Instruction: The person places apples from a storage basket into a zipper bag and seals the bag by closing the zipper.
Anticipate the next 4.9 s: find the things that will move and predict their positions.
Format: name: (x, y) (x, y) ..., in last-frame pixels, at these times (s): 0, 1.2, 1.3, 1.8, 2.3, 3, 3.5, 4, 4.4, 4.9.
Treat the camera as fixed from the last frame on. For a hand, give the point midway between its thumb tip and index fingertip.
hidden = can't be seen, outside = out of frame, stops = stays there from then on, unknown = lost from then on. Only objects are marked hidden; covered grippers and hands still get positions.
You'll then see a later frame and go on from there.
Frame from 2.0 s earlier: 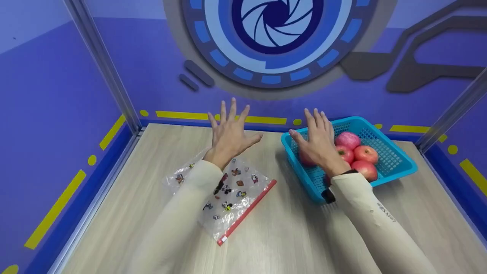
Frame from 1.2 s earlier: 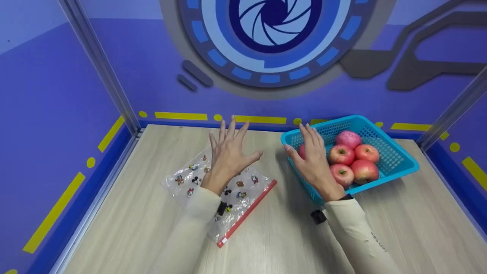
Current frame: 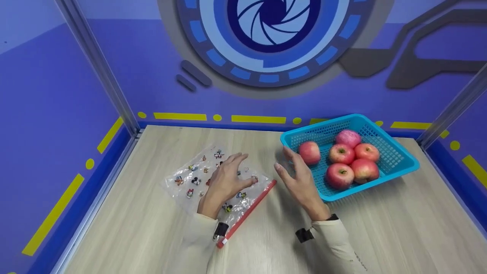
clear zipper bag with red zip and cartoon prints: (204, 186) (215, 183) (214, 183) (215, 184) (217, 182) (216, 178) (219, 172) (226, 161) (231, 161) (239, 169)
left hand: (255, 170) (252, 209) (252, 210) (249, 214) (251, 200) (252, 185) (256, 180) (249, 174) (247, 172) (240, 168)
right hand: (283, 159) (276, 169) (276, 169) (274, 171) (273, 172) (262, 176) (257, 175) (264, 174) (267, 172) (273, 169)

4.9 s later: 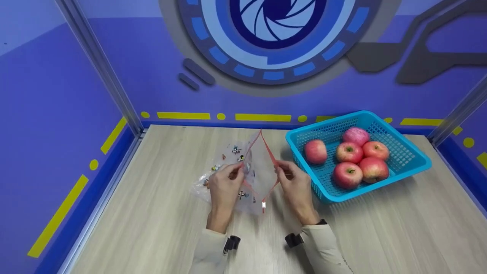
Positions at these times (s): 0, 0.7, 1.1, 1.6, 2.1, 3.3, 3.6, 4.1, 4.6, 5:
clear zipper bag with red zip and cartoon prints: (243, 169) (248, 166) (248, 163) (249, 156) (248, 157) (247, 172) stops
left hand: (244, 168) (233, 165) (226, 164) (221, 164) (223, 165) (242, 161) stops
right hand: (279, 168) (286, 167) (291, 165) (296, 165) (294, 166) (284, 164) (293, 159) (305, 139) (311, 137) (310, 142)

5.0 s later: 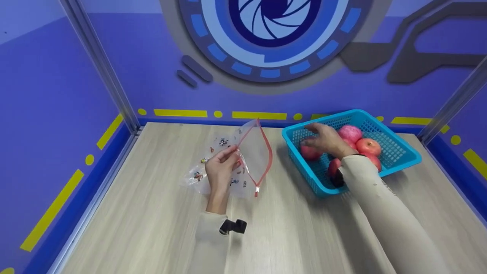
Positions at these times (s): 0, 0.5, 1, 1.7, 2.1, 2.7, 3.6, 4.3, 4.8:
red apple: (310, 149) (310, 148) (312, 146) (312, 140) (310, 127) (301, 127) (276, 142) (269, 147) (266, 151)
right hand: (306, 138) (309, 143) (310, 146) (312, 140) (311, 127) (305, 127) (282, 142) (275, 147) (270, 152)

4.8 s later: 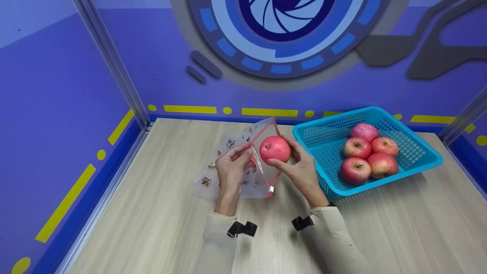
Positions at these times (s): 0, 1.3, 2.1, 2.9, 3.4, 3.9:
right hand: (280, 150) (281, 150) (295, 142) (328, 135) (342, 133) (357, 131)

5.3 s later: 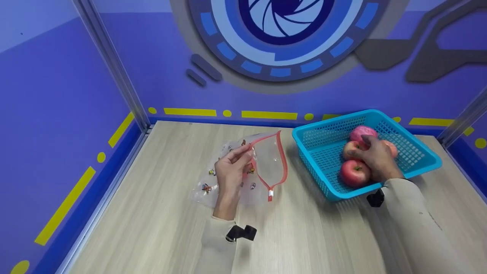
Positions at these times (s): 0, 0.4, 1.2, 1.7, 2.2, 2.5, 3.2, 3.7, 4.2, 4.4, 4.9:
red-yellow apple: (353, 151) (352, 151) (353, 152) (350, 152) (348, 149) (347, 147) (338, 140) (331, 146) (325, 152) stops
right hand: (357, 145) (354, 147) (352, 150) (352, 148) (352, 144) (352, 143) (348, 136) (342, 142) (333, 148) stops

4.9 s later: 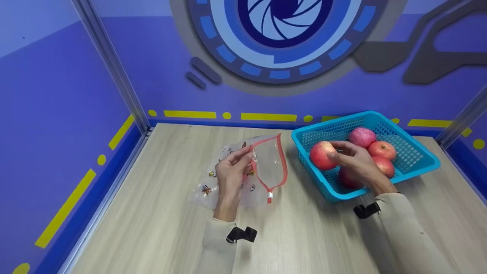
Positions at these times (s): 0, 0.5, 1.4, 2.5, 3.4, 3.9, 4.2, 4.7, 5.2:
clear zipper bag with red zip and cartoon prints: (250, 173) (249, 172) (249, 173) (247, 175) (243, 175) (242, 174) (241, 172) (242, 167) (245, 159)
red apple: hidden hidden hidden hidden (253, 174) (251, 173) (250, 172) (243, 169) (229, 171)
red-yellow apple: (323, 155) (324, 149) (303, 151) (277, 166) hidden hidden hidden hidden (244, 158)
left hand: (253, 154) (252, 154) (253, 153) (252, 152) (249, 151) (245, 150) (242, 150) (231, 148) (226, 146)
right hand: (331, 151) (332, 146) (312, 149) (281, 165) (279, 172) (278, 182) (280, 182) (277, 160) (276, 143)

